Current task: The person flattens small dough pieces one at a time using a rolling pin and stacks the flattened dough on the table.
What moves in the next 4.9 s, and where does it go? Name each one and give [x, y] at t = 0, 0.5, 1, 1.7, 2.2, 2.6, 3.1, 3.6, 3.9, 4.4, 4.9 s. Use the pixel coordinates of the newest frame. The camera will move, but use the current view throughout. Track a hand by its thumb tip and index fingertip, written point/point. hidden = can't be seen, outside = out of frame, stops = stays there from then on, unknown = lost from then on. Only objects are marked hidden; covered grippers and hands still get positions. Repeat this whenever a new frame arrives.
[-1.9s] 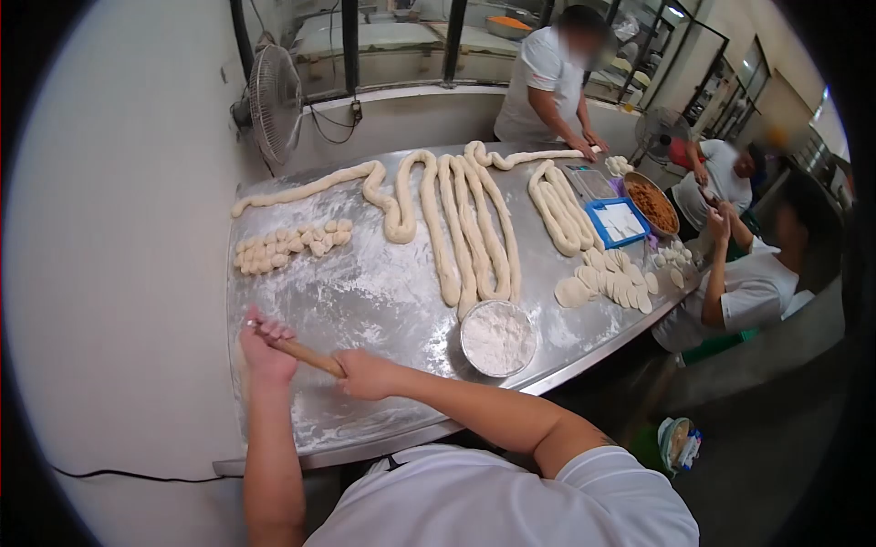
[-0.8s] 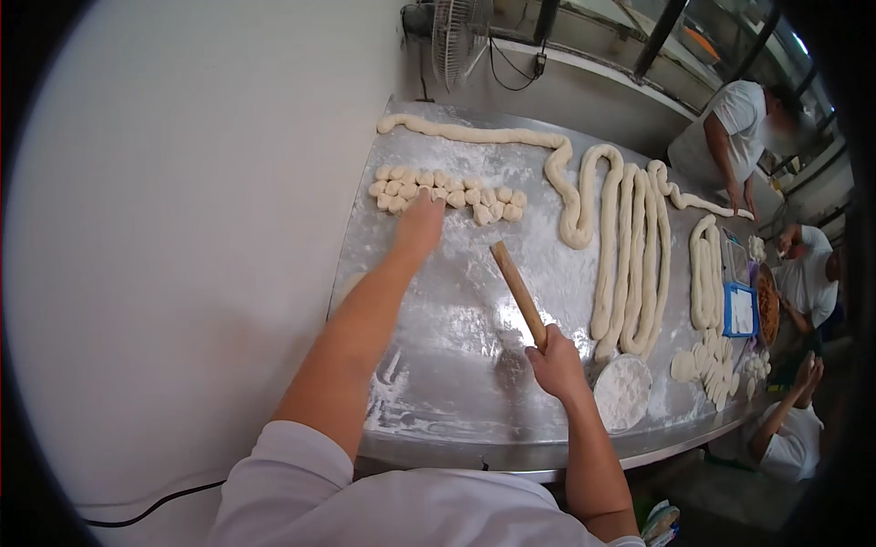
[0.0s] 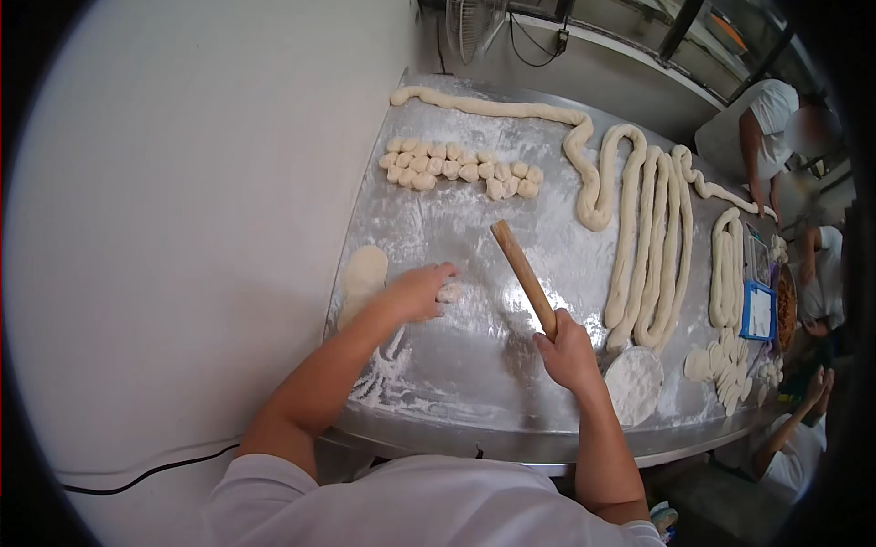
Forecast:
wooden rolling pin: [527, 280] [525, 287] [492, 348] [493, 343] [483, 320] [484, 291] [476, 314] [482, 336] [464, 288] [483, 335] [494, 350]
small dough piece: [445, 293] [475, 264] [456, 323] [455, 314] [451, 308] [441, 299] [442, 309] [430, 310] [425, 307] [435, 320] [449, 313]
left hand: [443, 303]/[451, 288] [481, 257]/[466, 263] [458, 330]/[447, 320] [461, 304]/[454, 309] [452, 290]/[440, 290] [438, 296]/[425, 296] [433, 310]/[419, 309] [421, 311]/[414, 310] [425, 299]/[415, 293] [439, 317]/[425, 304] [453, 313]/[442, 310]
right hand: [537, 339]/[554, 332] [534, 331]/[547, 327] [504, 352]/[510, 328] [490, 343]/[494, 312] [476, 298]/[492, 266] [449, 250]/[472, 217] [457, 287]/[475, 253] [475, 334]/[482, 302] [432, 243]/[457, 213] [477, 330]/[487, 296] [491, 353]/[501, 322]

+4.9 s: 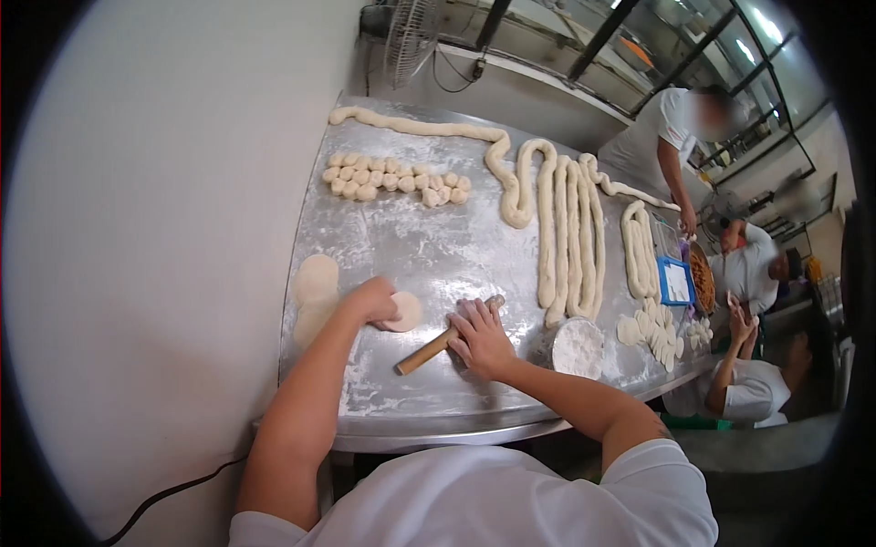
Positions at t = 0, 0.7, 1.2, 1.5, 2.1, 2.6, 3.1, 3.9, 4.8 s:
wooden rolling pin: [450, 338] [430, 310] [439, 313] [433, 306] [430, 307] [451, 333] stops
small dough piece: [401, 312] [402, 324] [408, 311] [405, 308] [398, 307] [313, 332] [313, 331] [307, 321] [307, 321]
small dough piece: [365, 193] [365, 193] [365, 193] [365, 193] [365, 193] [365, 193] [365, 193] [365, 193] [363, 218]
left hand: [405, 310]/[393, 311] [397, 309]/[385, 305] [408, 301]/[409, 294] [400, 293]/[398, 288] [402, 303]/[393, 300] [308, 332]/[301, 323] [310, 330]/[301, 317] [334, 247]/[336, 235] [355, 221]/[365, 210]
right hand: [448, 341]/[452, 312] [407, 280]/[419, 249] [427, 291]/[433, 257] [421, 278]/[428, 246] [408, 279]/[426, 248] [454, 349]/[452, 308] [455, 344]/[453, 306] stops

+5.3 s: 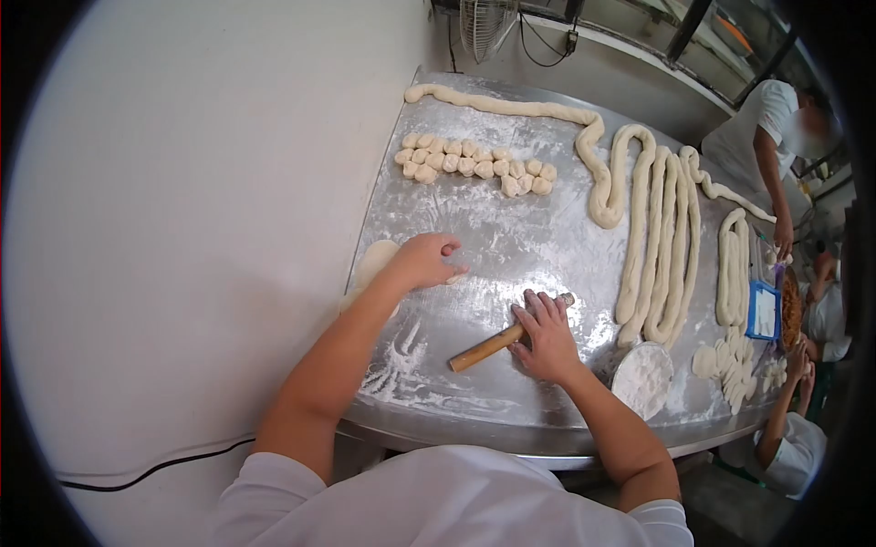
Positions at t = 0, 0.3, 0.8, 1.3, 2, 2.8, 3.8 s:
wooden rolling pin: [512, 335] [511, 335] [510, 340] [487, 304] [497, 328] [490, 320] [500, 329]
small dough piece: [449, 271] [460, 267] [459, 311] [454, 302] [456, 301] [448, 305] [467, 320]
left hand: [458, 268]/[457, 256] [480, 236]/[465, 243] [463, 313]/[457, 297] [458, 293]/[449, 290] [458, 292]/[451, 296] [442, 302]/[430, 299] [461, 324]/[451, 314]
right hand: [513, 347]/[517, 308] [513, 346]/[517, 308] [507, 347]/[517, 310] [468, 271]/[484, 233] [497, 322]/[506, 292] [482, 304]/[491, 274] [493, 313]/[505, 279]

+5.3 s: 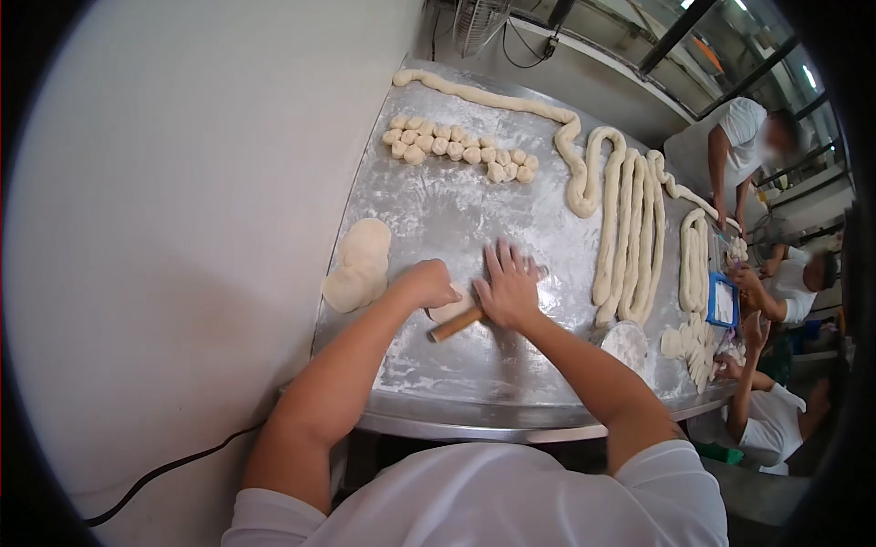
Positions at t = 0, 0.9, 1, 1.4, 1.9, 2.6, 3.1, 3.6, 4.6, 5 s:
wooden rolling pin: [489, 308] [493, 326] [503, 325] [503, 319] [504, 318] [505, 317] [506, 316] [506, 317] [506, 319] [499, 319]
small dough piece: [450, 305] [439, 294] [419, 288] [353, 291] [358, 287] [365, 282] stops
small dough piece: [413, 155] [413, 155] [413, 155] [413, 155] [413, 155] [413, 155] [418, 156] [429, 181] [460, 259] [453, 311]
left hand: [453, 300]/[438, 294] [435, 294]/[424, 283] [419, 292]/[408, 281] [341, 287]/[340, 269] [349, 287]/[352, 266] [401, 195]/[405, 172] [407, 163]/[422, 148] [418, 188]/[432, 177] [470, 231]/[454, 227] [456, 310]/[445, 303]
right hand: [478, 281]/[491, 247] [493, 318]/[502, 292] [504, 320]/[510, 294] [501, 310]/[509, 284] unknown

